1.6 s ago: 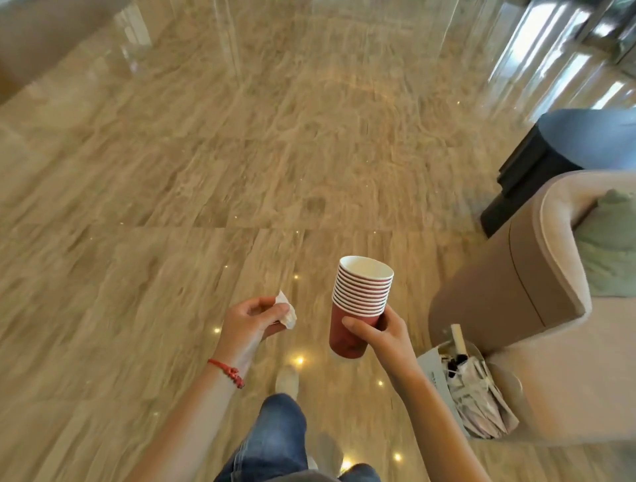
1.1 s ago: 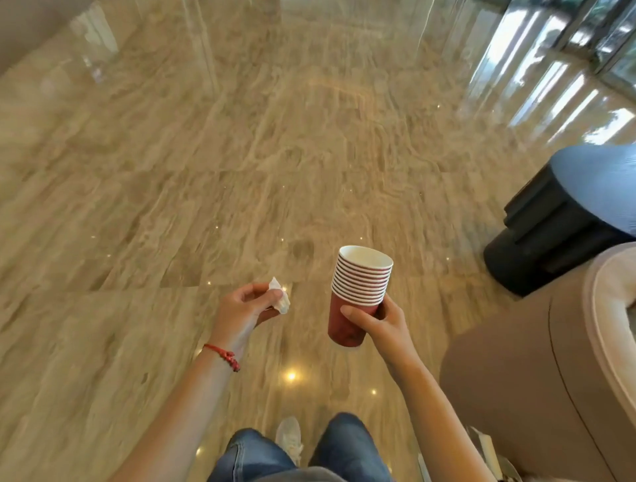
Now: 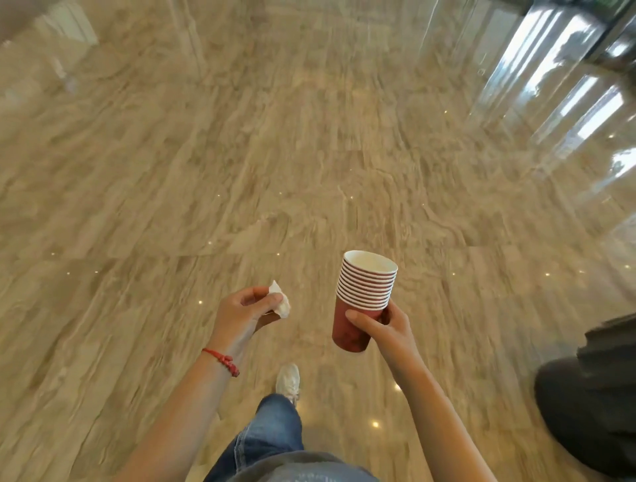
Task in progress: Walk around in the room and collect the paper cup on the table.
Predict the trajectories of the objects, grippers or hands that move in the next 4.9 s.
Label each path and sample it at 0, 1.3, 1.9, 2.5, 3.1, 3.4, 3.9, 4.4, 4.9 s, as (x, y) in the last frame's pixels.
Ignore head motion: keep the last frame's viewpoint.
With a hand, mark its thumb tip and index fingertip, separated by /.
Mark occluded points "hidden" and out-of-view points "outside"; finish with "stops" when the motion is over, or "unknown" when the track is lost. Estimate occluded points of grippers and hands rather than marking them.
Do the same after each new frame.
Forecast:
stack of red paper cups: (363, 299) (377, 52) (386, 12) outside outside outside outside outside outside
crumpled white paper ball: (280, 300) (342, 55) (359, 11) outside outside outside outside outside outside
left hand: (281, 295)/(281, 294) (342, 53)/(341, 52) (360, 12)/(361, 8) outside outside outside outside outside outside
right hand: (347, 316)/(354, 297) (369, 57)/(374, 51) (380, 16)/(383, 12) outside outside outside outside outside outside

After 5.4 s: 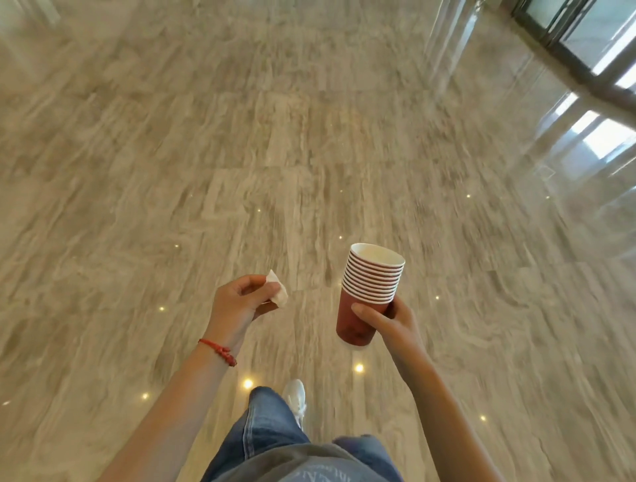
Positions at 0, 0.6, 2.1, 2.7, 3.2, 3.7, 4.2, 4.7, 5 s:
stack of red paper cups: (368, 293) (360, 119) outside outside outside outside outside outside outside
crumpled white paper ball: (277, 288) (308, 120) outside outside outside outside outside outside outside
left hand: (277, 286)/(278, 283) (308, 118)/(307, 116) outside outside outside outside outside outside outside
right hand: (352, 307)/(360, 290) (350, 126)/(355, 118) outside outside outside outside outside outside outside

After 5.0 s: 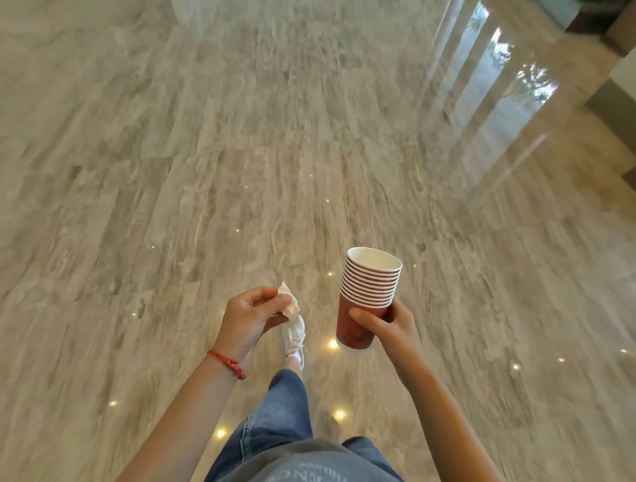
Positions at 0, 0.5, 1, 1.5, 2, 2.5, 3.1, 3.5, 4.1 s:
stack of red paper cups: (367, 297) (352, 120) (368, 44) outside outside outside outside outside outside
crumpled white paper ball: (289, 301) (295, 121) (323, 43) outside outside outside outside outside outside
left hand: (288, 298)/(288, 295) (294, 119)/(294, 117) (322, 42)/(323, 40) outside outside outside outside outside outside
right hand: (351, 313)/(359, 295) (339, 131)/(347, 120) (359, 51)/(364, 44) (352, 5)/outside outside outside outside outside outside

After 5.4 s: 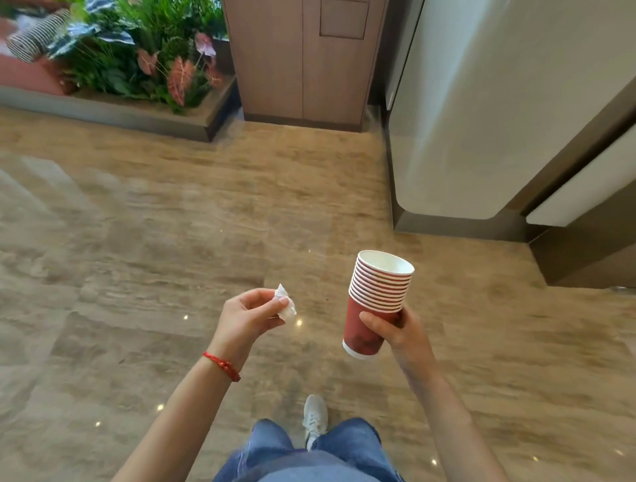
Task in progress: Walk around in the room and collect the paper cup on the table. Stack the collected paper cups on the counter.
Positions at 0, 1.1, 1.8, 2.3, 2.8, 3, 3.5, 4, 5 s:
stack of red paper cups: (376, 303) (368, 78) (369, 16) outside outside outside outside outside outside
crumpled white paper ball: (285, 303) (325, 44) outside outside outside outside outside outside outside
left hand: (287, 299)/(288, 298) (325, 43)/(327, 41) outside outside outside outside outside outside outside
right hand: (359, 318)/(366, 298) (357, 52)/(362, 52) outside outside outside outside outside outside outside

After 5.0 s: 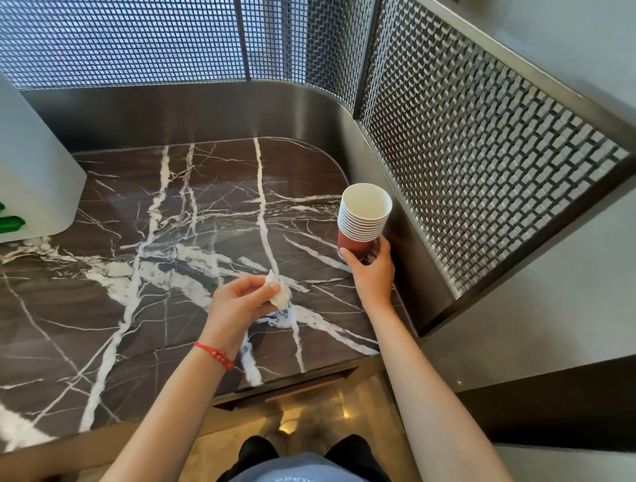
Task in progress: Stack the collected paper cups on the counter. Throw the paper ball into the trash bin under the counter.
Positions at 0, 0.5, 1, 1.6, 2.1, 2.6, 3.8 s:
crumpled white paper ball: (277, 290) (277, 325) (265, 436) (277, 472) (289, 423) (290, 403) hidden
brown wooden trash bin flap: (290, 385) (290, 385) (290, 385) (290, 385) (286, 377) (283, 364) (288, 364)
left hand: (277, 284)/(279, 284) (276, 318)/(276, 316) (264, 426)/(267, 424) (276, 467)/(274, 463) (287, 417)/(282, 418) (287, 398)/(285, 397) (278, 391)/(273, 384)
right hand: (340, 250)/(369, 232) (347, 287)/(362, 266) (337, 414)/(347, 376) (318, 449)/(323, 410) (322, 407)/(323, 378) (317, 389)/(321, 364) (313, 399)/(316, 368)

